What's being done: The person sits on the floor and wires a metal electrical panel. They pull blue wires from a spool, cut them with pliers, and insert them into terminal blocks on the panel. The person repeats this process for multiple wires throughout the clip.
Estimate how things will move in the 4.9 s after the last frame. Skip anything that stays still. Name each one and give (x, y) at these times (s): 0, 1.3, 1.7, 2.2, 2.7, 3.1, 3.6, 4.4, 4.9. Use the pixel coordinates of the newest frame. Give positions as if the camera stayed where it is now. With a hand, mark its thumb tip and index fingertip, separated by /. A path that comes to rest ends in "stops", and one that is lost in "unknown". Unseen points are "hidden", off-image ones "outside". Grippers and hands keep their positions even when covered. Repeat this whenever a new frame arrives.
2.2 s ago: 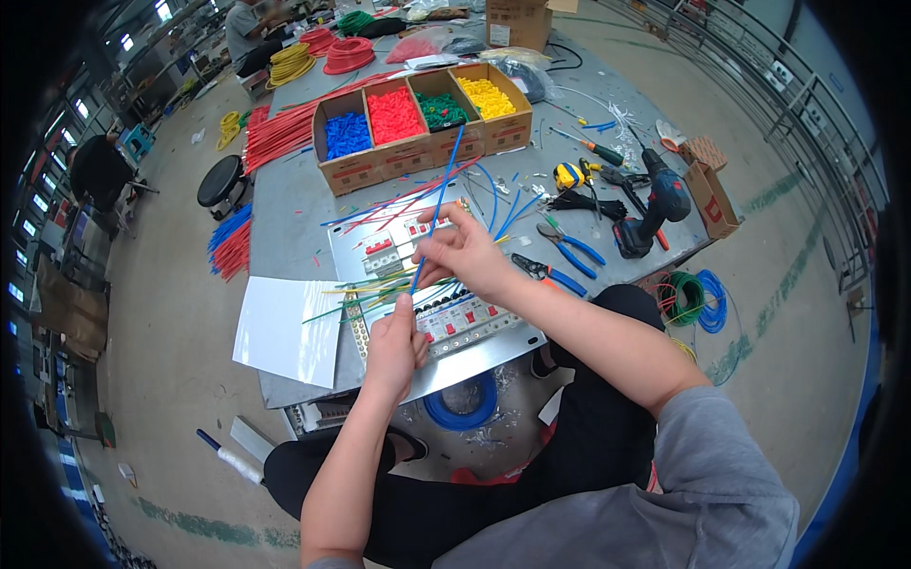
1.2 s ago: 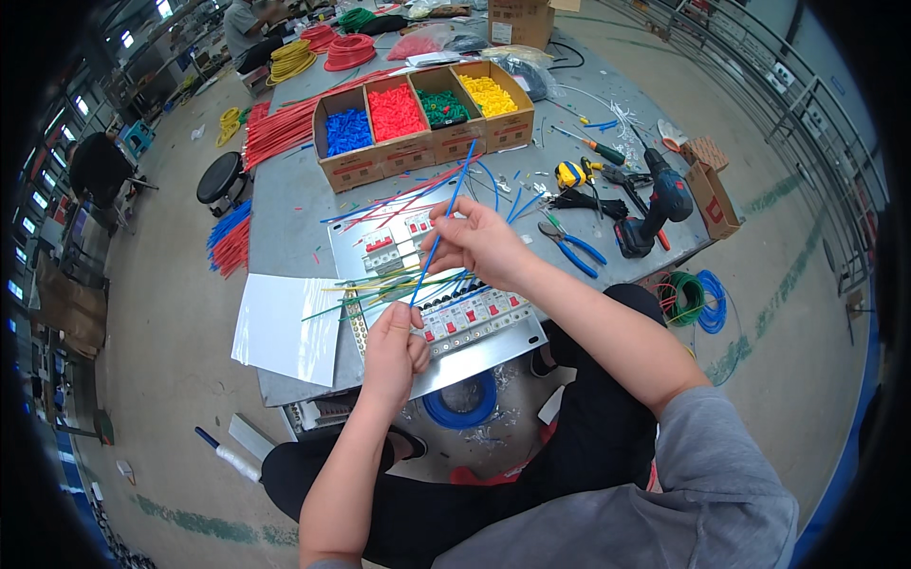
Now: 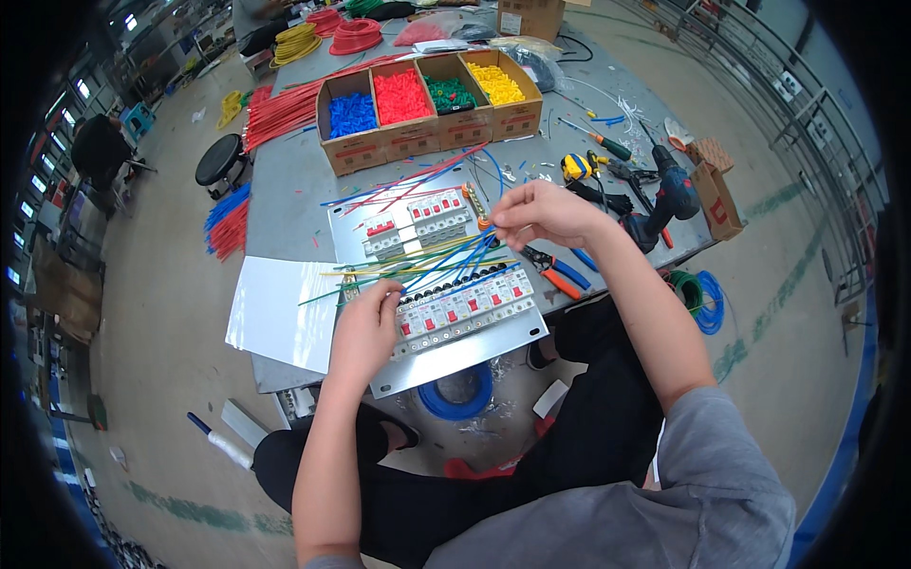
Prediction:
blue wire piece: (455, 252) (456, 285) (454, 284) (450, 287) (446, 294) stops
blue wire piece: (501, 192) (501, 192) (501, 192) (502, 209) (556, 155) (443, 210) (628, 203) (586, 188) (589, 191)
left hand: (396, 296)/(396, 291) (432, 302)/(423, 295) (423, 291)/(415, 287) (409, 282)/(403, 280) (419, 281)/(396, 245) (450, 303)/(462, 338) (460, 321)/(449, 364) (448, 311)/(442, 351) (449, 309)/(443, 351)
right hand: (497, 218)/(491, 223) (501, 245)/(495, 240) (487, 247)/(482, 241) (487, 226)/(482, 220) (593, 136)/(587, 129) (497, 171)/(485, 164) (542, 139)/(531, 134) (501, 171)/(498, 156) (516, 153)/(511, 136)

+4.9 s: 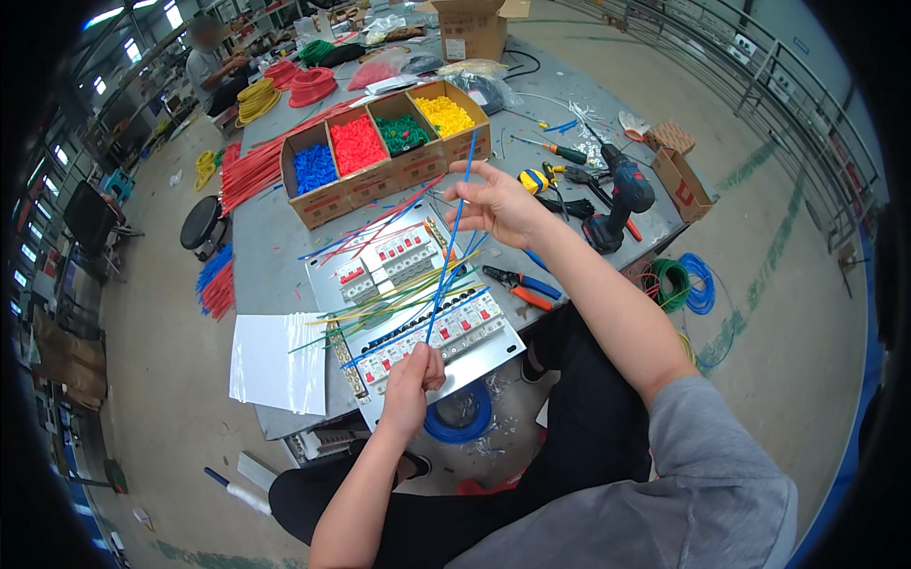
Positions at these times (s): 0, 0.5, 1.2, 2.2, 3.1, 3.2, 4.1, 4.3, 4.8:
blue wire piece: (453, 236) (446, 225) (436, 216) (432, 210) (426, 215) (424, 219) (421, 217) (423, 224) (439, 242)
left hand: (419, 341)/(422, 379) (410, 336)/(421, 376) (405, 336)/(419, 376) (401, 327)/(411, 363) (391, 330)/(404, 365) (392, 332)/(406, 365) (397, 339)/(407, 374) (396, 344)/(405, 380) (396, 361)/(400, 398)
right hand: (458, 185)/(454, 168) (444, 201)/(445, 178) (427, 218)/(430, 188) (411, 253)/(402, 262) (409, 249)/(401, 270) (407, 252)/(401, 275) (406, 258)/(402, 247) (416, 232)/(411, 221) (461, 168)/(452, 151)

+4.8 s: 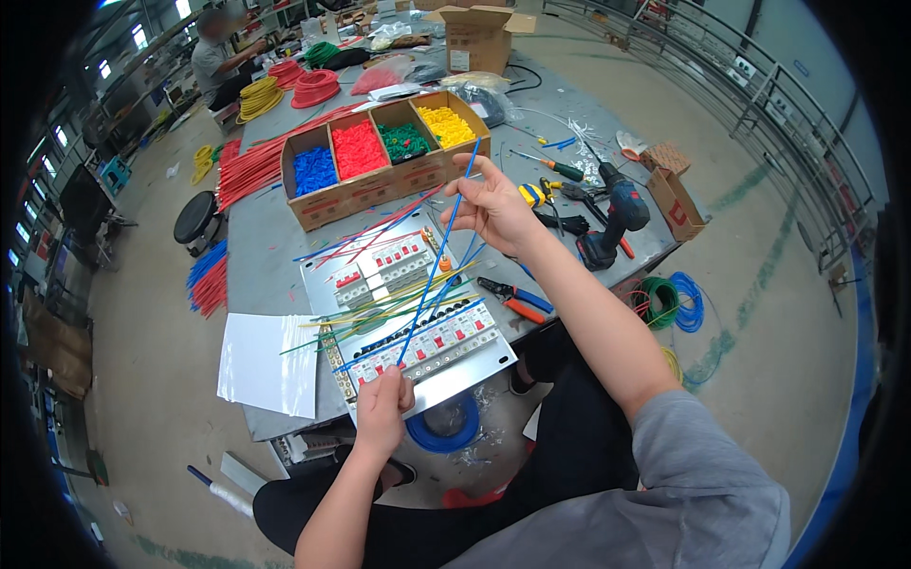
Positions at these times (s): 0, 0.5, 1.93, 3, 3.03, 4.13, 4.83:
blue wire piece: (441, 250) (443, 259) (421, 252) (426, 229) (427, 229) (418, 226) (406, 273)
left hand: (391, 366)/(393, 403) (391, 372)/(396, 410) (365, 355)/(381, 386) (380, 341)/(393, 364) (380, 341)/(393, 364) (381, 348)/(385, 366) (316, 346)/(320, 370)
right hand: (464, 178)/(456, 161) (480, 162)/(470, 154) (419, 236)/(412, 220) (406, 264)/(398, 289) (407, 263)/(398, 288) (395, 280)/(397, 268) (497, 180)/(488, 195)

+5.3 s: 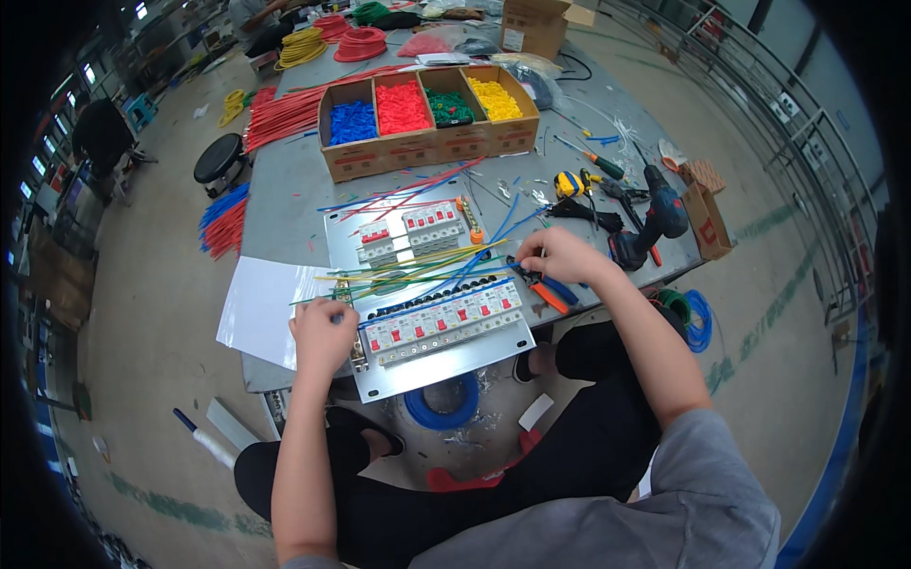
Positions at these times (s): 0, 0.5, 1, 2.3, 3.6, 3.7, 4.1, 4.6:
blue wire piece: (430, 296) (415, 306) (416, 309) (398, 314) stops
blue wire piece: (492, 242) (492, 242) (492, 242) (498, 245) (442, 144) (449, 155) (498, 179) (539, 206)
left hand: (352, 314)/(349, 317) (419, 310)/(413, 306) (421, 310)/(413, 299) (418, 301)/(411, 292) (438, 284)/(450, 290) (430, 278)/(439, 286) (434, 297)/(436, 330) (457, 313)/(458, 332)
right hand: (526, 267)/(521, 260) (515, 277)/(508, 276) (501, 269)/(488, 266) (497, 252)/(487, 250) (446, 203)/(435, 212) (450, 200)/(438, 208) (497, 157)/(484, 149) (543, 163)/(537, 149)

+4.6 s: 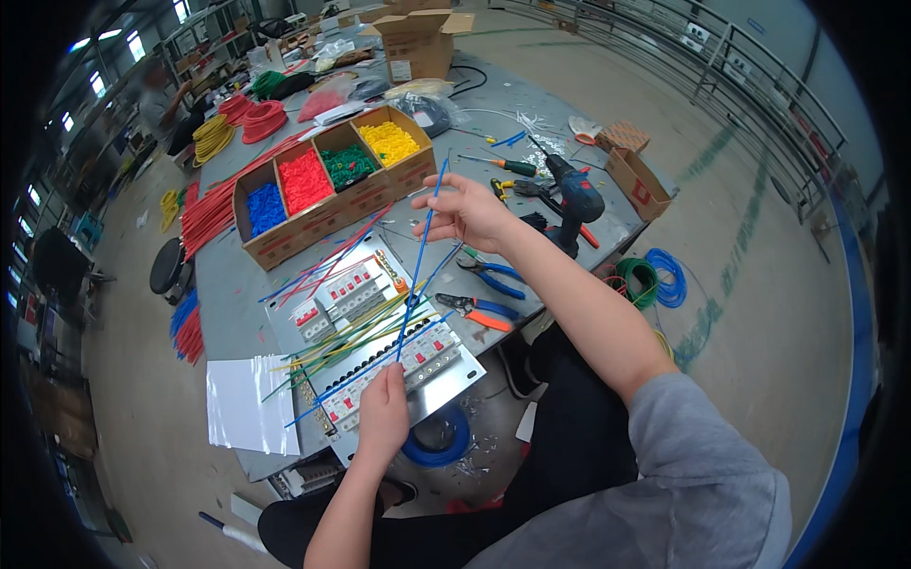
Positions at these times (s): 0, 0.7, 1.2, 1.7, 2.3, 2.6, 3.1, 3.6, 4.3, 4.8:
blue wire piece: (421, 253) (439, 259) (439, 260) (437, 259) (435, 257) (422, 247) (412, 252) (415, 255) (420, 258) (424, 264)
left hand: (395, 367)/(406, 381) (406, 368)/(412, 384) (402, 369)/(409, 391) (397, 368)/(402, 394) (399, 365)/(402, 384) (390, 361)/(394, 380) (381, 361)/(385, 381) (380, 366)/(383, 386) (382, 372)/(382, 392) (385, 378)/(382, 398)
right hand: (432, 200)/(428, 184) (462, 174)/(454, 173) (465, 169)/(456, 171) (467, 168)/(460, 170) (450, 193)/(448, 185) (426, 218)/(427, 203) (417, 221)/(416, 202) (425, 209)/(427, 185) (434, 198)/(439, 166) (455, 176)/(454, 160)

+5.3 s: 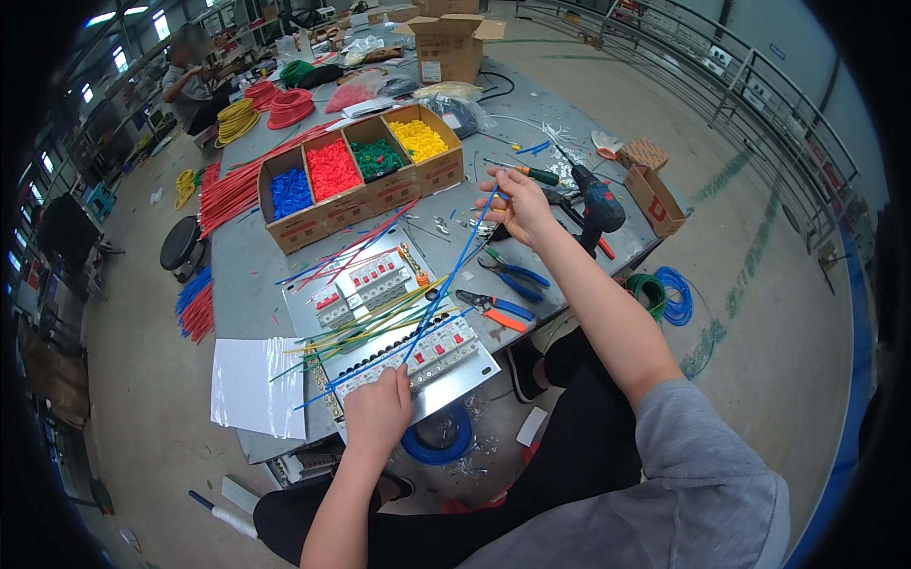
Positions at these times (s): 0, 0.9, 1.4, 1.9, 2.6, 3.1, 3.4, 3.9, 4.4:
blue wire piece: (457, 266) (430, 246) (433, 249) (428, 253) (438, 256) (440, 260) (436, 267) stops
left hand: (405, 370)/(394, 391) (392, 352)/(389, 374) (389, 357)/(384, 379) (383, 355)/(385, 375) (389, 362)/(382, 382) (382, 363)/(387, 368) (385, 362)/(387, 359) (390, 372)/(386, 360) (381, 378)/(379, 362)
right hand: (500, 172)/(489, 170) (411, 265)/(407, 250) (434, 230)/(416, 247) (411, 268)/(403, 271) (450, 220)/(425, 254) (460, 212)/(440, 231) (439, 246)/(437, 239) (438, 253)/(438, 239) (460, 215)/(451, 217)

